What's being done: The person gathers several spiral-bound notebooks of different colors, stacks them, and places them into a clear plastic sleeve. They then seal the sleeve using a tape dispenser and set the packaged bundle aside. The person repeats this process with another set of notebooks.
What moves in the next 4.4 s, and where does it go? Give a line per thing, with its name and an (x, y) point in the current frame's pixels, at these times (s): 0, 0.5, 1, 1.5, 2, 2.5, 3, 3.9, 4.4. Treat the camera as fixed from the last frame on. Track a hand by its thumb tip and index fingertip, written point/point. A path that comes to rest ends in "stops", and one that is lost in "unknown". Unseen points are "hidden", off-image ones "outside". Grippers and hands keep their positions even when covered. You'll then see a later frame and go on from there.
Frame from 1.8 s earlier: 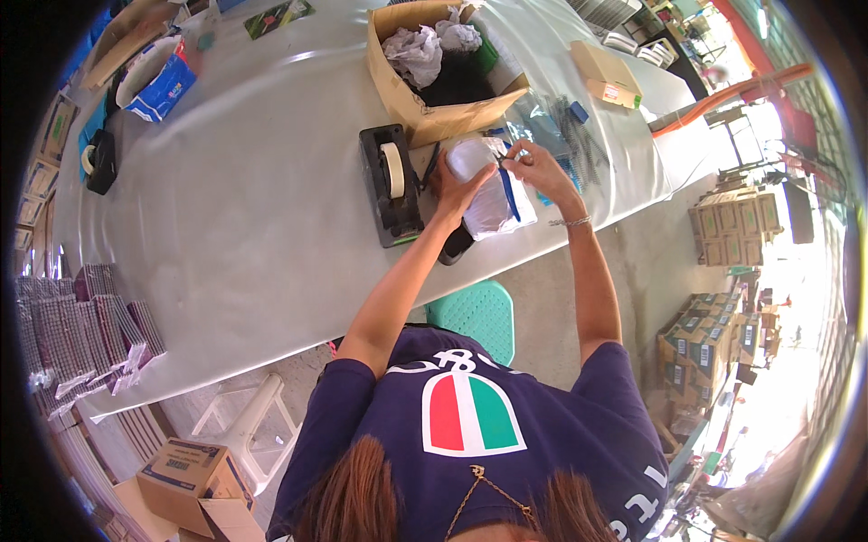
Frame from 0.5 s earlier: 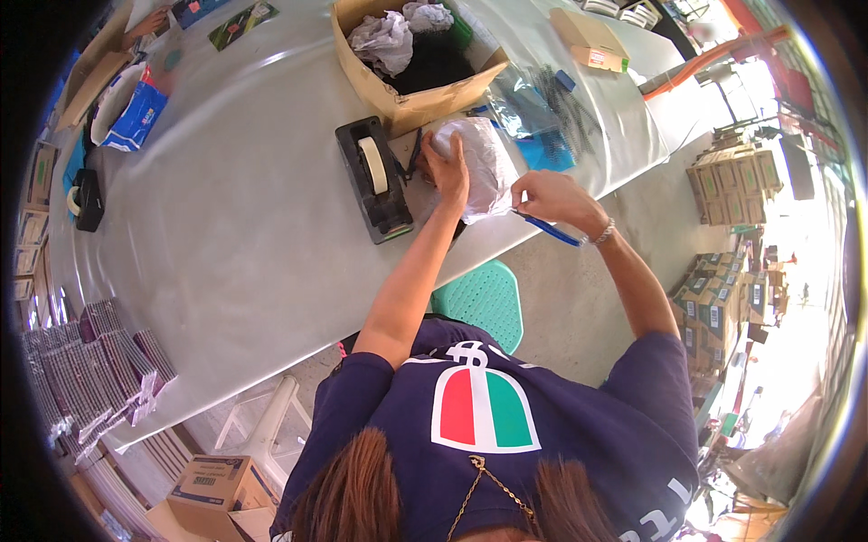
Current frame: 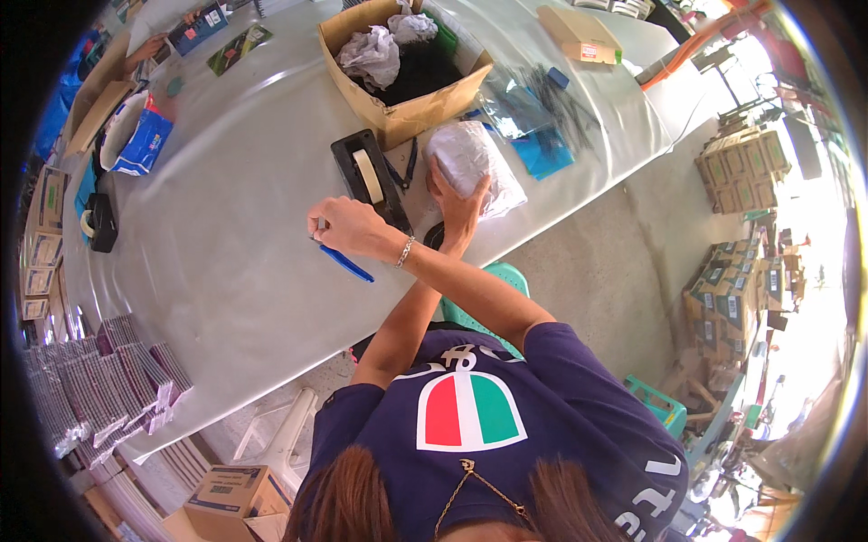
blue-handled cutting pliers: (339, 257) (471, 141) (513, 213) (316, 242) stops
white paper-wrapped bundle of black spiral coils: (475, 168) (473, 171) (466, 168) (466, 167) (456, 173) (455, 179) (457, 184) (451, 172) (450, 169)
left hand: (489, 177)/(431, 156) (476, 173)/(431, 155) (471, 174)/(432, 156) (473, 179)/(430, 151) (460, 189)/(416, 160) (462, 189)/(421, 159) (446, 150)/(415, 134) (468, 207)/(459, 180) (476, 219)/(467, 184)
right hand: (327, 227)/(325, 225) (453, 118)/(456, 119) (484, 192)/(482, 189) (471, 165)/(475, 142) (468, 188)/(476, 147) (445, 150)/(445, 118) (438, 132)/(439, 128) (467, 183)/(487, 159) (482, 172)/(484, 157)

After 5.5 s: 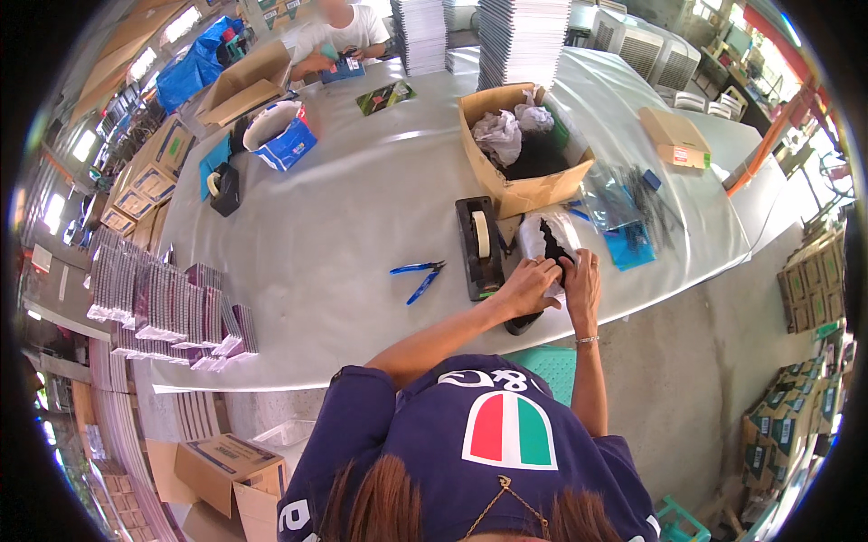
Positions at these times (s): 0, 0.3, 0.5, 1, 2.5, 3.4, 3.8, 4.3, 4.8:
white paper-wrapped bundle of black spiral coils: (549, 247) (549, 249) (547, 249) (547, 259) stops
left hand: (559, 301)/(556, 280) (557, 301)/(555, 288) (556, 301)/(552, 288) (545, 222)/(542, 215) (541, 228)/(529, 209) (534, 216)/(524, 212) (525, 216)/(513, 216) (519, 214)/(511, 209) (525, 223)/(522, 217)
right hand: (572, 254)/(578, 259) (578, 254)/(578, 261) (575, 252)/(578, 258) (555, 226)/(558, 220) (549, 221)/(554, 209) (557, 212)/(559, 213) (544, 214)/(552, 212) stops

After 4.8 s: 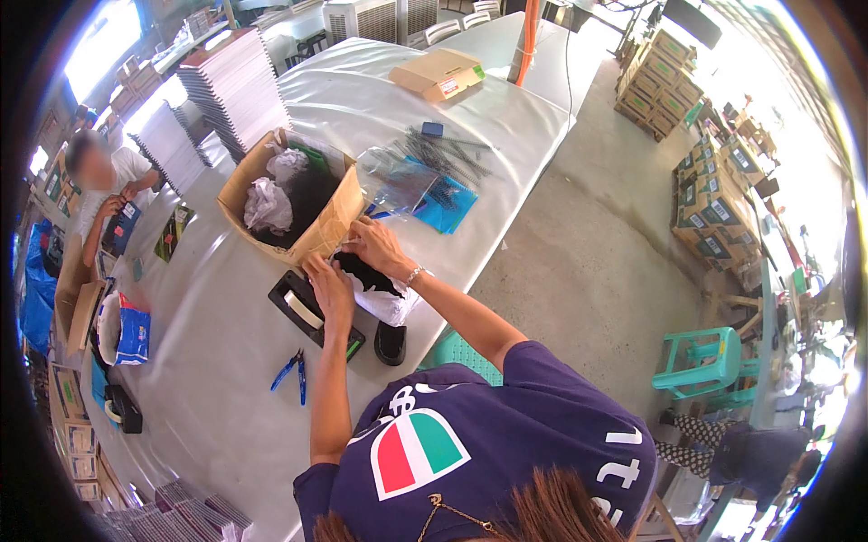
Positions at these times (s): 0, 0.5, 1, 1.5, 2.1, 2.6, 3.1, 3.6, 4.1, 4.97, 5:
white paper-wrapped bundle of black spiral coils: (378, 280) (369, 275) (379, 276) (381, 274) (382, 269) (380, 267) (389, 267) (402, 271) (398, 272) stops
left hand: (337, 263)/(331, 261) (399, 322)/(390, 302) (403, 318)/(393, 309) (412, 315)/(408, 309) (407, 319)/(399, 319) (352, 242)/(343, 239) (354, 235)/(349, 237) (343, 240)/(342, 239) (372, 260)/(357, 239) (380, 317)/(383, 311) (378, 323)/(381, 316)
right hand: (349, 246)/(354, 236) (404, 274)/(404, 273) (411, 254)/(413, 251) (399, 252)/(398, 235) (375, 208)/(366, 198) (393, 289)/(386, 264) (421, 317)/(409, 307) (448, 339)/(438, 332) (451, 275)/(453, 254) (407, 266)/(414, 231) (407, 266)/(414, 231)

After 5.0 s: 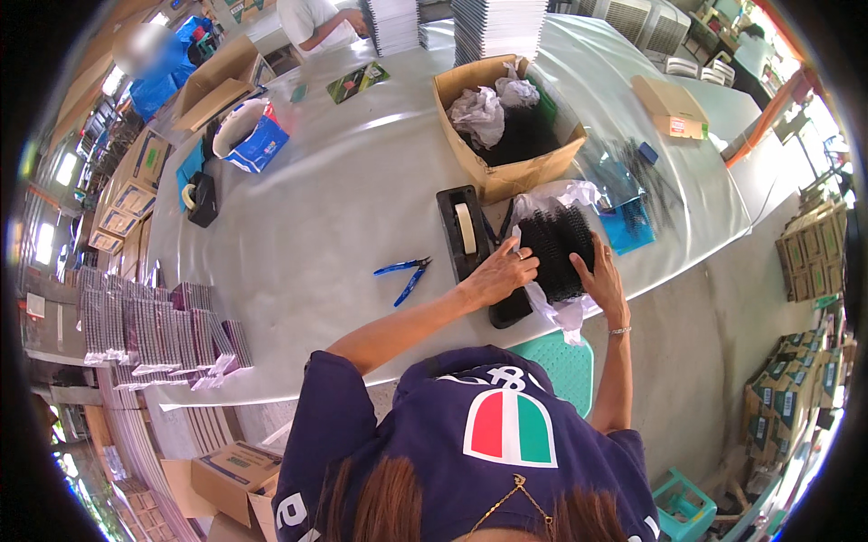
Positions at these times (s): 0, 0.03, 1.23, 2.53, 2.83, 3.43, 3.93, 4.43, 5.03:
left hand: (519, 280)/(525, 276) (513, 283)/(519, 279) (529, 304)/(519, 283) (538, 242)/(514, 229) (522, 250)/(487, 233) (536, 264)/(522, 233) (552, 271)/(549, 235) (560, 283)/(558, 241) (555, 282)/(555, 242)
right hand: (573, 256)/(595, 231) (573, 256)/(596, 230) (575, 255)/(598, 227) (552, 258)/(586, 223) (538, 266)/(574, 230) (558, 260)/(584, 230) (555, 263)/(577, 230) (545, 253)/(557, 222) (547, 241)/(561, 214)

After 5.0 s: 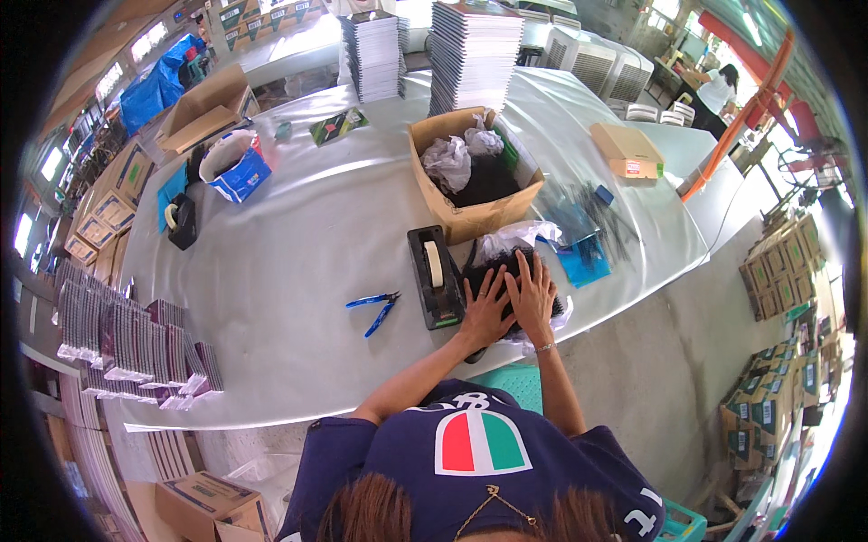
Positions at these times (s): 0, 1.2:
left hand: (517, 316)/(516, 278) (382, 485)/(365, 472)

